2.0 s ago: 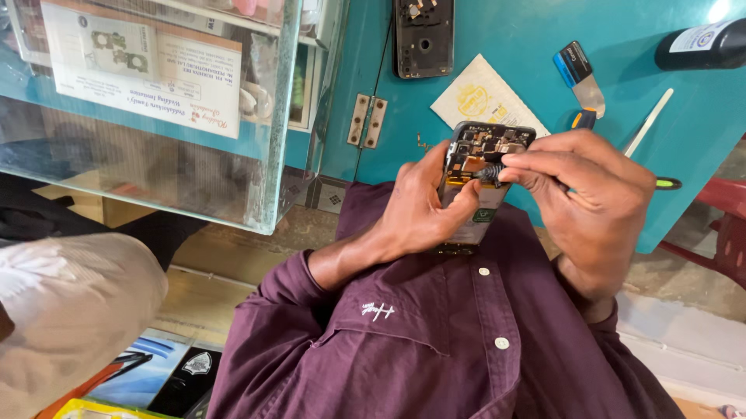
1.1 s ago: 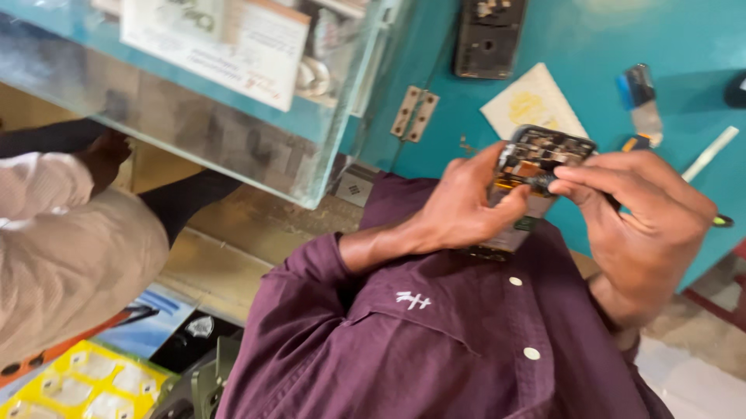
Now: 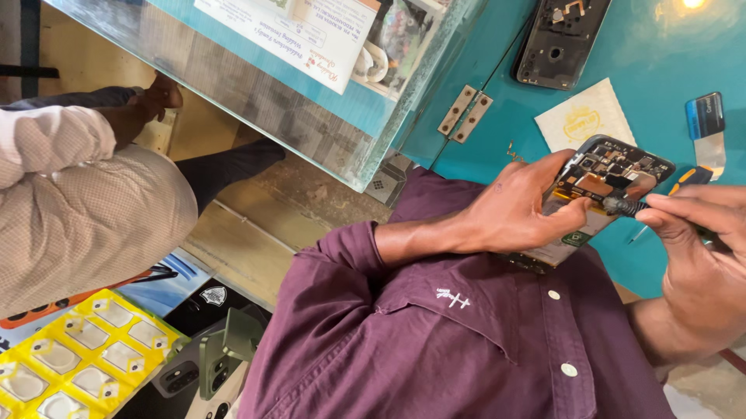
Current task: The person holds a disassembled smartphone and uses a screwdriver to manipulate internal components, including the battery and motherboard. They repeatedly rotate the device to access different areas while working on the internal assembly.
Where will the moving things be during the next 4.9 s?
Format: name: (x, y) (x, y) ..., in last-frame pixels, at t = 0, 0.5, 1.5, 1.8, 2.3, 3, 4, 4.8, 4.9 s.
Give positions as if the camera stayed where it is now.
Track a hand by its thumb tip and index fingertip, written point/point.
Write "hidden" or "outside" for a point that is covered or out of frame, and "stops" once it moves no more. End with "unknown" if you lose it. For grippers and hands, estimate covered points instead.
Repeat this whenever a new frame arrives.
opened smartphone with exposed battery: (592, 204) (584, 208) (561, 214) (563, 214) (565, 216) (548, 154) (557, 106) (546, 76) (548, 77)
black and green toothbrush: (697, 230) (702, 233) (663, 220) (661, 216) (714, 212) (666, 232) (670, 224) (606, 191) (606, 191)
left hand: (580, 207)/(586, 160) (575, 207)/(579, 176) (570, 200)/(565, 184) (570, 197)/(569, 184) (577, 195)/(573, 186) (559, 123)/(562, 116) (573, 77)/(576, 57) (550, 41)/(550, 17) (550, 43)/(551, 18)
right hand: (646, 214)/(659, 203) (635, 212)/(659, 201) (617, 204)/(650, 195) (615, 200)/(651, 186) (635, 179)/(655, 175) (624, 208)/(647, 195) (592, 199)/(604, 195) (568, 175)/(581, 167) (588, 171)/(598, 164)

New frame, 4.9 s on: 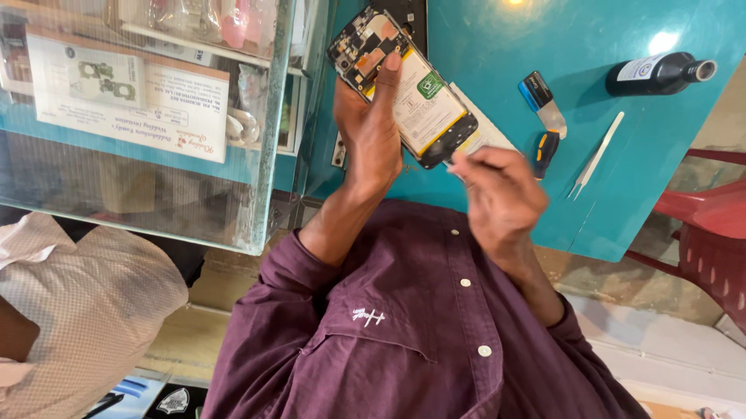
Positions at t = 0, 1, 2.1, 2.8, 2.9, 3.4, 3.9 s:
opened smartphone with exposed battery: (403, 87) (419, 86) (427, 89) (430, 92) (433, 96) (436, 98) (452, 122)
black and green toothbrush: (484, 172) (496, 178) (556, 125) (559, 153) (546, 161) (543, 138) (560, 121)
left hand: (392, 60)/(388, 37) (414, 55)/(407, 32) (420, 56)/(417, 33) (426, 62)/(427, 37) (432, 65)/(430, 39) (432, 75)/(432, 52) (458, 101)/(460, 73)
right hand: (466, 158)/(467, 151) (461, 177)/(456, 172) (514, 130)/(508, 128) (508, 153)/(514, 128) (501, 168)/(503, 141) (496, 141)/(507, 126) (505, 118)/(517, 111)

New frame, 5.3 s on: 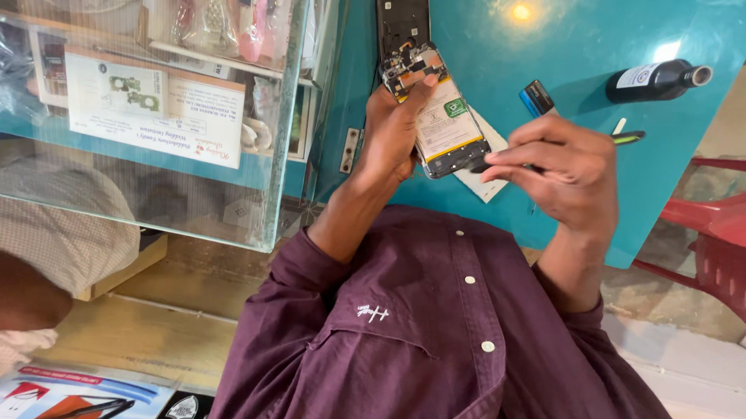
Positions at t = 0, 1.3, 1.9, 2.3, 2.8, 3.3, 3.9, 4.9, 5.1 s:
opened smartphone with exposed battery: (436, 113) (429, 106) (438, 110) (435, 105) (431, 101) (492, 122) (491, 134) (474, 101) (477, 101)
black and green toothbrush: (554, 151) (567, 148) (531, 162) (547, 170) (518, 166) (604, 165) (627, 144) (555, 138) (532, 153)
left hand: (432, 77)/(438, 67) (421, 73)/(429, 64) (433, 69)/(444, 60) (437, 67)/(442, 58) (430, 77)/(422, 59) (397, 105)/(452, 86) (454, 151)/(469, 133) (438, 120)/(452, 103) (438, 125)/(451, 105)
right hand: (481, 175)/(492, 148) (495, 154)/(502, 147) (458, 191)/(466, 174) (477, 202)/(483, 186) (475, 184)/(493, 122) (557, 150)/(554, 135) (586, 124)/(564, 127) (524, 109)/(545, 91) (514, 131)/(520, 118)

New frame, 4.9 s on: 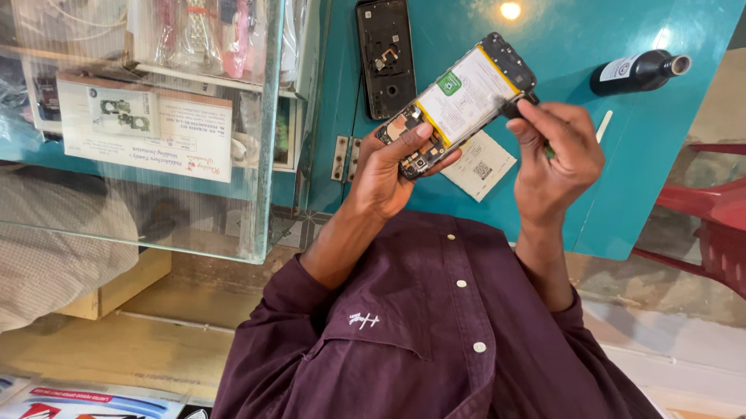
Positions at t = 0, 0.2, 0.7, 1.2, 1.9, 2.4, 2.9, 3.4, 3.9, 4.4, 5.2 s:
opened smartphone with exposed battery: (457, 105) (459, 105) (459, 123) (446, 127) (458, 146) (470, 170) (471, 176) (459, 169) (459, 164) (460, 169) (452, 177)
black and green toothbrush: (539, 137) (517, 154) (572, 130) (564, 144) (585, 152) (595, 148) (619, 148) (605, 145) (617, 167) (624, 158) (537, 160)
left hand: (423, 126)/(436, 108) (422, 131)/(436, 110) (423, 147)/(435, 123) (417, 150)/(427, 127) (430, 163)/(438, 134) (446, 183)/(454, 159) (444, 188)/(449, 161) (437, 185)/(439, 158) (438, 188)/(435, 157) (438, 188)/(437, 158) (452, 190)/(458, 170)
right hand: (506, 110)/(524, 92) (498, 132)/(502, 119) (546, 98)/(557, 86) (538, 125)/(541, 118) (544, 130)/(553, 116) (541, 130)/(539, 113) (560, 137)/(553, 116) (549, 142)/(537, 125) (545, 167)/(535, 146) (558, 145)/(542, 132) (484, 176)/(469, 164)

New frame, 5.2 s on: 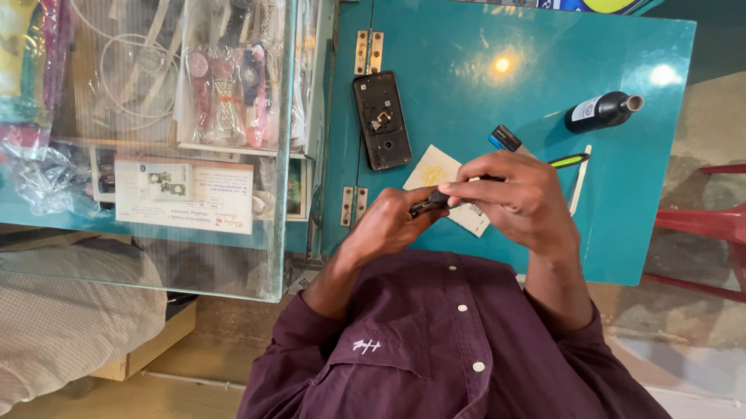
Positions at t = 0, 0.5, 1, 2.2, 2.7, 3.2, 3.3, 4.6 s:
opened smartphone with exposed battery: (441, 203) (443, 198) (465, 173) (458, 169) (470, 175) (449, 205) (429, 220) (376, 199)
black and green toothbrush: (504, 179) (514, 183) (495, 199) hidden (490, 206) (475, 146) (438, 157) (480, 266)
left hand: (442, 214)/(445, 196) (443, 211)/(453, 181) (440, 204)/(446, 171) (431, 205)/(435, 172) (449, 211)/(444, 176) (406, 209)/(478, 202) (393, 220)/(454, 216) (383, 239)/(390, 194)
right hand: (463, 197)/(446, 187) (471, 196)/(460, 187) (477, 189)/(473, 172) (475, 180)/(470, 175) (492, 147)/(491, 119) (462, 163)/(444, 141) (415, 182)/(394, 160) (459, 269)/(478, 247)

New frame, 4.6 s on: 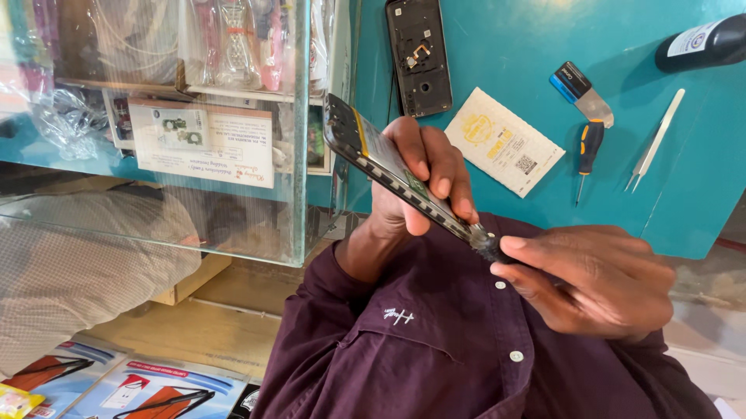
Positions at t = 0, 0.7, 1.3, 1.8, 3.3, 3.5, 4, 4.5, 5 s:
opened smartphone with exposed battery: (402, 178) (391, 175) (402, 178) (397, 178) (436, 170) (440, 169) (447, 165) (429, 156) (412, 156)
black and green toothbrush: (525, 262) (529, 256) (508, 285) (499, 285) (481, 271) (482, 271) (490, 268) (479, 257) (488, 262)
left hand: (409, 226)/(420, 172) (381, 236)/(412, 181) (339, 221)/(423, 194) (336, 224)/(421, 195) (403, 229)/(468, 187) (410, 226)/(469, 186) (442, 211)/(475, 185) (406, 212)/(459, 179) (371, 201)/(440, 170)
right hand: (498, 262)/(525, 240) (518, 250)/(545, 215) (450, 275)/(472, 249) (445, 270)/(459, 251) (435, 237)/(441, 218) (435, 236)/(441, 216) (427, 229)/(454, 212) (433, 238)/(437, 204) (440, 252)/(443, 213)

